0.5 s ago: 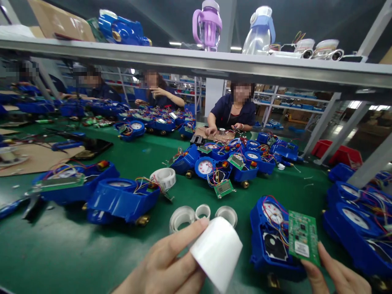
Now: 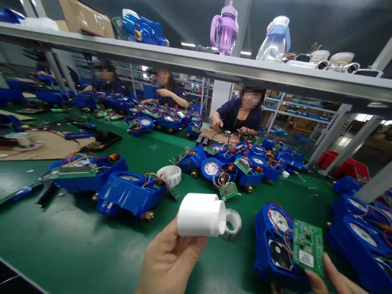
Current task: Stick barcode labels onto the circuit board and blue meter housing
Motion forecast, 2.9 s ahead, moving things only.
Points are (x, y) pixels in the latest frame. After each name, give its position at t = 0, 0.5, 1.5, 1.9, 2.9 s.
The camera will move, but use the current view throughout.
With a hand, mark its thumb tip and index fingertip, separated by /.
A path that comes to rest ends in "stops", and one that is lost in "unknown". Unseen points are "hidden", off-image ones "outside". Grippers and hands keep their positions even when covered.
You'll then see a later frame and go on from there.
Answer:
green circuit board: hidden (309, 253) (286, 264) stops
label roll with blank outer wrap: (201, 216) (203, 219) outside outside outside
left hand: (202, 234)/(203, 212) (193, 229)/(199, 211) unknown

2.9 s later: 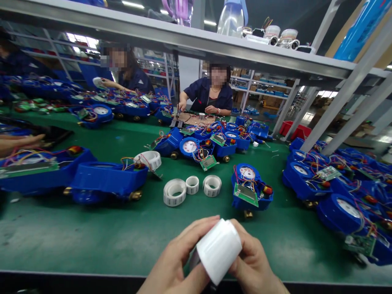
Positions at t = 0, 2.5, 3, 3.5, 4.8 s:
label roll with blank outer wrap: (217, 249) (166, 223) (169, 223) (188, 234) (206, 242)
white backing paper strip: hidden (222, 271) (219, 270) (198, 281) (227, 270)
left hand: (208, 262)/(213, 225) (180, 220)/(152, 181) (183, 217)/(185, 193) (193, 224)/(203, 209) (218, 237)/(220, 235)

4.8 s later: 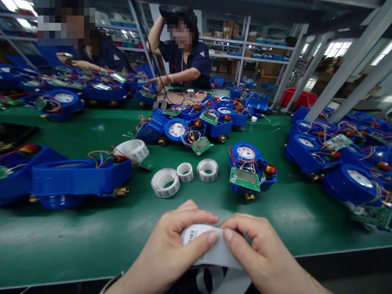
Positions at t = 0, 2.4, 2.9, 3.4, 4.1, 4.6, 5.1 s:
label roll with blank outer wrap: (199, 242) hidden hidden (257, 235) (216, 292) (206, 215) (209, 214)
white backing paper strip: (225, 271) (323, 276) hidden hidden hidden hidden hidden
right hand: (226, 235)/(218, 246) (346, 278)/(338, 282) unknown

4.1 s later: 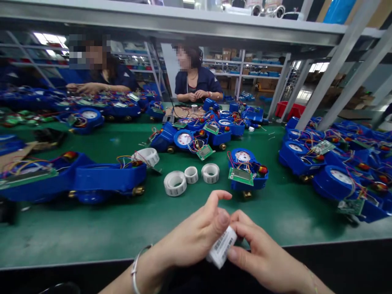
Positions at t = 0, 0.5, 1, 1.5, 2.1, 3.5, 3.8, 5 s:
green circuit board: (241, 176) (241, 176) (241, 176) (241, 176) (241, 176) (241, 176) (239, 173) (257, 156)
label roll with blank outer wrap: (222, 246) (214, 209) (218, 211) (218, 211) (215, 213) (158, 195) stops
single barcode label: hidden hidden hidden (218, 212) (217, 216) (279, 165) (277, 160) (267, 177)
left hand: (226, 215)/(232, 203) (205, 220)/(206, 214) (214, 200)/(218, 208) (219, 225)/(214, 203) (217, 226)/(211, 208) (214, 190)/(210, 171) (226, 170)/(226, 163) (252, 164)/(255, 143)
right hand: (226, 256)/(222, 251) (213, 211)/(209, 213) (229, 209)/(229, 195) (228, 208)/(225, 204) (228, 213)/(225, 210) (253, 192)/(280, 173) (255, 182)/(279, 166) (275, 174)/(276, 180)

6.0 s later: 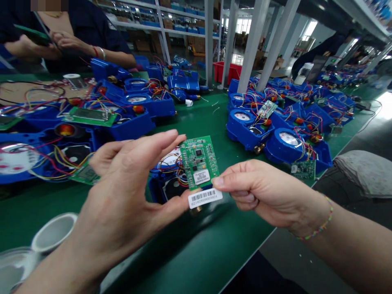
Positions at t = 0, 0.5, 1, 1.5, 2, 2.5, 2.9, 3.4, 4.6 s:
green circuit board: (199, 163) (199, 162) (200, 162) (200, 163) (177, 142) (149, 203) (131, 223) (142, 203) (146, 177)
blue meter housing: (173, 181) (173, 181) (173, 181) (173, 181) (173, 181) (183, 183) (196, 202) (208, 207) (199, 198)
single barcode label: (205, 198) (206, 196) (207, 193) (208, 194) (248, 138) (245, 142) (280, 149) (291, 139) (205, 206)
left hand: (190, 183)/(174, 144) (192, 187)/(175, 145) (190, 197)/(169, 136) (189, 194)/(171, 135) (183, 178)/(151, 127) (179, 217)/(164, 194) (165, 230)/(176, 197) (181, 204)/(194, 189) (173, 188)/(201, 176)
right hand: (204, 180)/(219, 193) (206, 186)/(225, 194) (210, 192)/(226, 192) (214, 199)/(225, 192) (203, 217)/(251, 153) (202, 199)/(234, 153) (181, 241)/(263, 162) (205, 216)/(284, 159) (217, 202)/(222, 209)

